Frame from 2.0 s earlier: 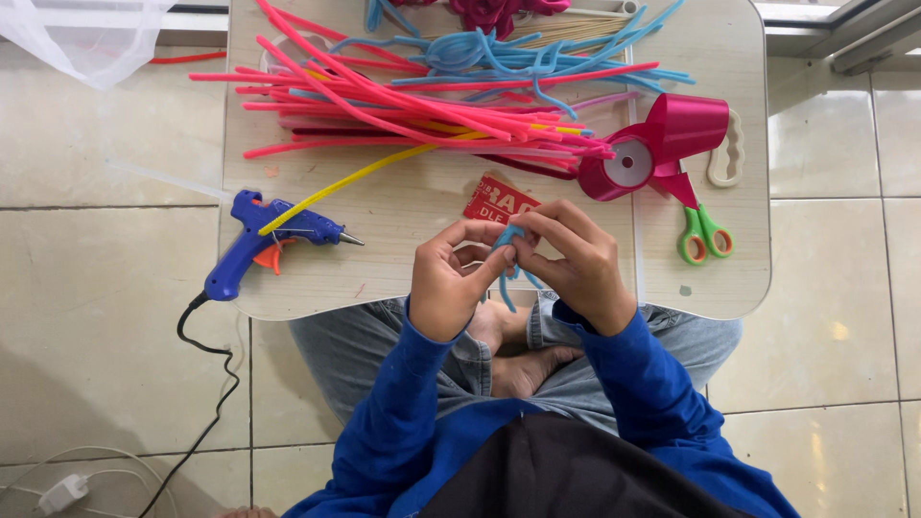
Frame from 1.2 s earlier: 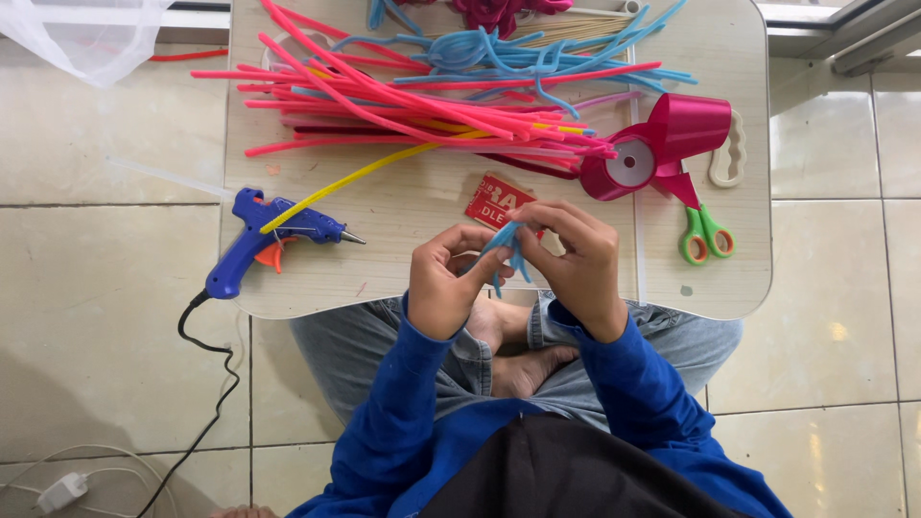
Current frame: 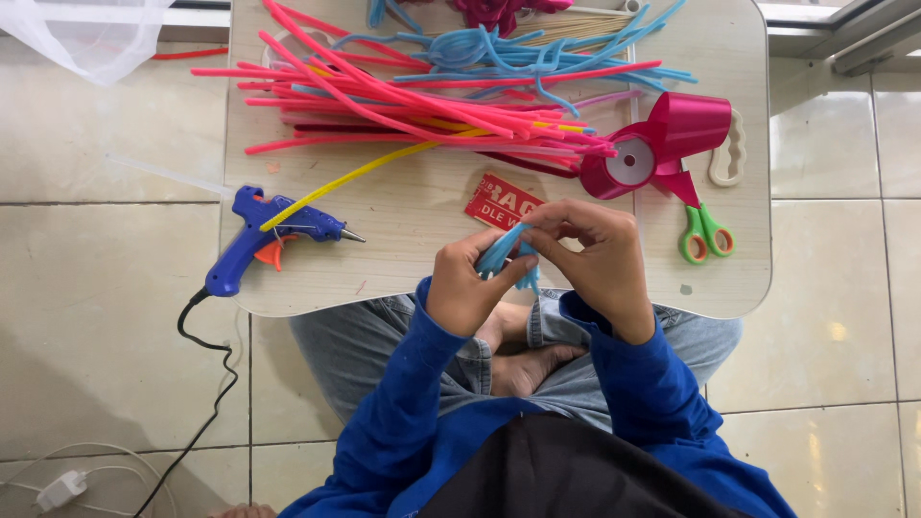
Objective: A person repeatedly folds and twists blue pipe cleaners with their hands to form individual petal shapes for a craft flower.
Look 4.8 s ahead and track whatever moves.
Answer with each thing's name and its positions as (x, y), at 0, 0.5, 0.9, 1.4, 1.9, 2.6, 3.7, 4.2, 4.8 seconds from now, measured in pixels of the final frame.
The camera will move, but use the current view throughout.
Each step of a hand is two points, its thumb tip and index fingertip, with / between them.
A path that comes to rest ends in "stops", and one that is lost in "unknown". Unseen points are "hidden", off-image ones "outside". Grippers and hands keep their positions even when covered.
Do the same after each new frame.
left hand: (534, 264)/(525, 253) (532, 268)/(522, 257) (529, 271)/(526, 262) (530, 266)/(525, 253) (523, 252)/(515, 240) (529, 246)/(518, 229) (518, 243)/(516, 242) (512, 233)/(506, 233) (501, 234)/(497, 230)
right hand: (515, 234)/(523, 218) (521, 239)/(525, 219) (526, 243)/(528, 219) (528, 250)/(527, 220) (521, 245)/(519, 222) (520, 239)/(513, 215) (520, 257)/(515, 227) (518, 256)/(512, 227) (508, 244)/(507, 235)

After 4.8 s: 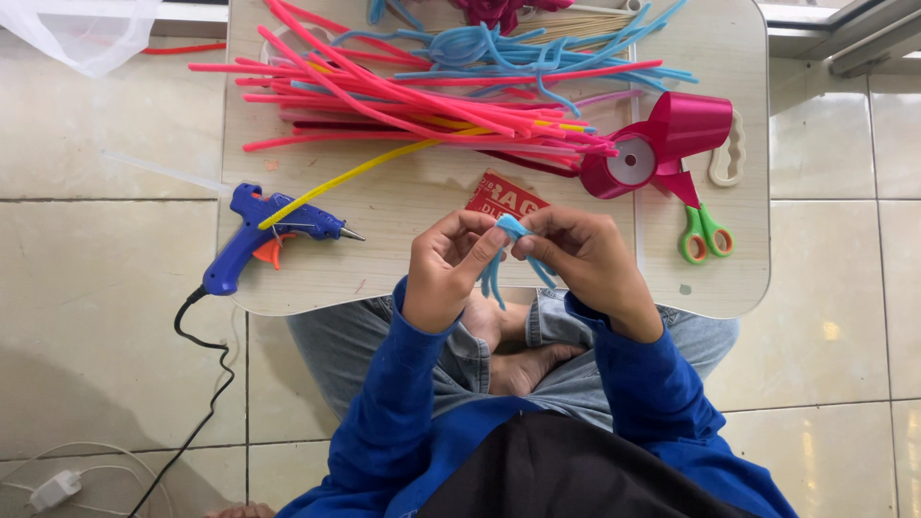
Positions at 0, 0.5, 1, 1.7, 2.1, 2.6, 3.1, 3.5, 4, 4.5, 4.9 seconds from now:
folded blue pipe cleaner bundle: (509, 239) (509, 244) (509, 258) (507, 247) (507, 244) (510, 251) (509, 250) (505, 252) (503, 251) (494, 243) (476, 239)
left hand: (504, 232)/(500, 228) (521, 244)/(512, 220) (511, 251)/(508, 240) (504, 237)/(491, 237) (517, 252)/(503, 240) (508, 240)/(505, 227) (500, 231)/(496, 233) (494, 232)/(492, 247) (508, 242)/(495, 235) (499, 245)/(490, 236) (472, 239)/(465, 230)
right hand: (511, 243)/(510, 234) (512, 239)/(507, 237) (515, 255)/(512, 255) (512, 240)/(509, 239) (517, 233)/(513, 230) (512, 244)/(512, 235) (503, 244)/(508, 232) (500, 237)/(504, 231) (505, 226)/(505, 227) (494, 226)/(493, 228) (570, 99)/(557, 95)

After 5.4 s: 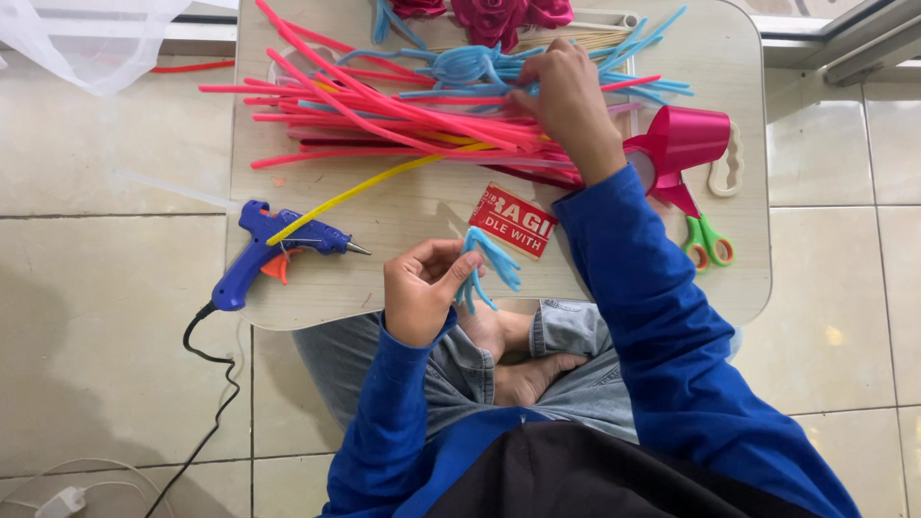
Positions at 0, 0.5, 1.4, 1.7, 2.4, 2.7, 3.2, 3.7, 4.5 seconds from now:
folded blue pipe cleaner bundle: (484, 256) (484, 255) (482, 251) (477, 239) (514, 255) (512, 258) (496, 255) (495, 258) (509, 275)
long blue pipe cleaner: hidden hidden hidden (642, 82) (517, 248) (509, 248) (506, 254) (498, 254) (518, 287)
left hand: (480, 257)/(474, 250) (480, 256)/(474, 249) (480, 252)/(473, 243) (472, 238)/(466, 234) (517, 258)/(494, 221) (516, 263)/(518, 227) (499, 257)/(496, 230) (496, 262)/(497, 240) (507, 270)/(509, 249)
right hand: (509, 97)/(520, 83) (526, 85)/(519, 75) unknown

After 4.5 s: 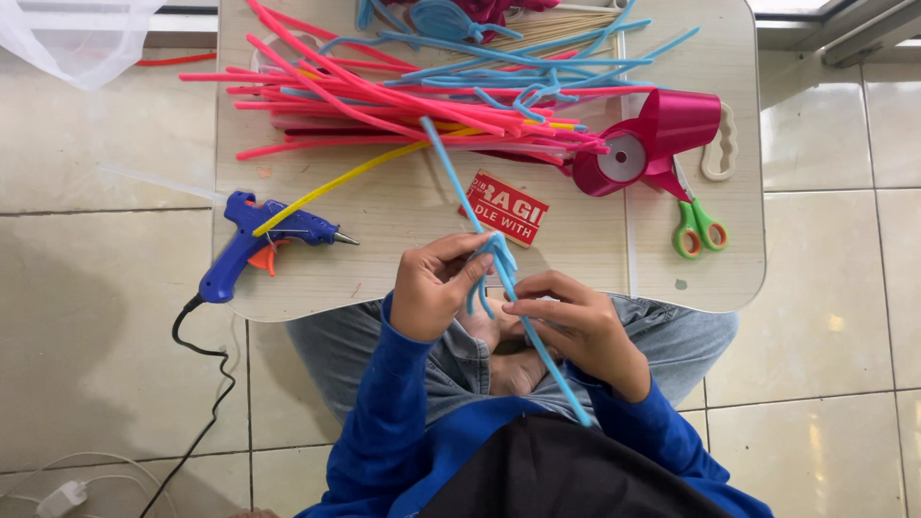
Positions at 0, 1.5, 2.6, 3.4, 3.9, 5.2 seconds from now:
folded blue pipe cleaner bundle: (495, 262) (516, 321) (516, 320) (516, 299) (517, 293) (523, 262)
long blue pipe cleaner: (504, 273) (541, 271) (549, 252) (559, 229) (566, 221) (548, 242)
left hand: (493, 258)/(495, 236) (516, 314)/(537, 298) (517, 313)/(539, 294) (538, 293)/(538, 280) (520, 261)/(536, 287) (520, 270)/(516, 274)
right hand: (517, 319)/(511, 308) (541, 277)/(530, 263) (545, 277)/(538, 244) (560, 225)/(567, 204) (569, 215)/(577, 197) (650, 222)/(824, 173)

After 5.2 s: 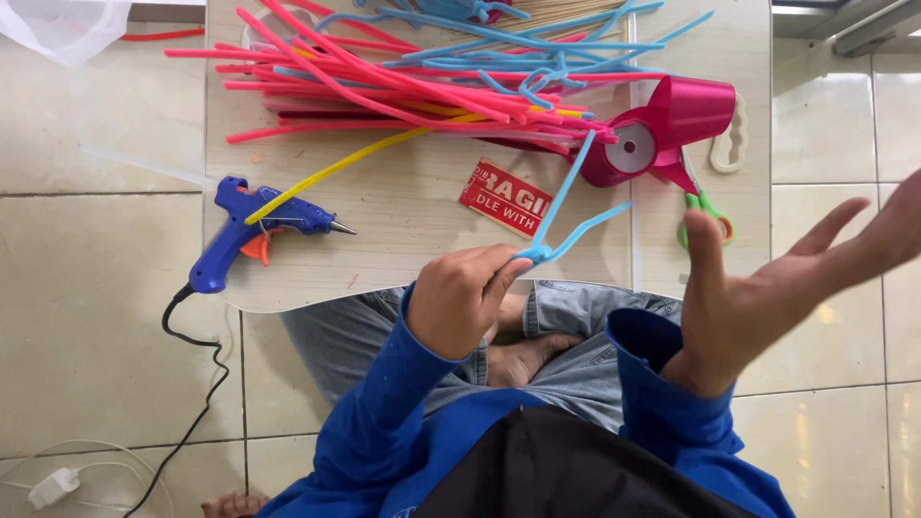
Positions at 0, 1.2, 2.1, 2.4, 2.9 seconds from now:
folded blue pipe cleaner bundle: (530, 256) (507, 223) (509, 219) (523, 217) (521, 221)
long blue pipe cleaner: (555, 236) (516, 317) stops
left hand: (527, 264)/(521, 268) (519, 244)/(511, 211) (517, 246)/(502, 237) (517, 252)/(517, 240) (505, 245)/(494, 230)
right hand: (668, 218)/(861, 169) (524, 251)/(507, 256) (523, 255)/(516, 239) (527, 252)/(524, 238) (517, 256)/(524, 243)

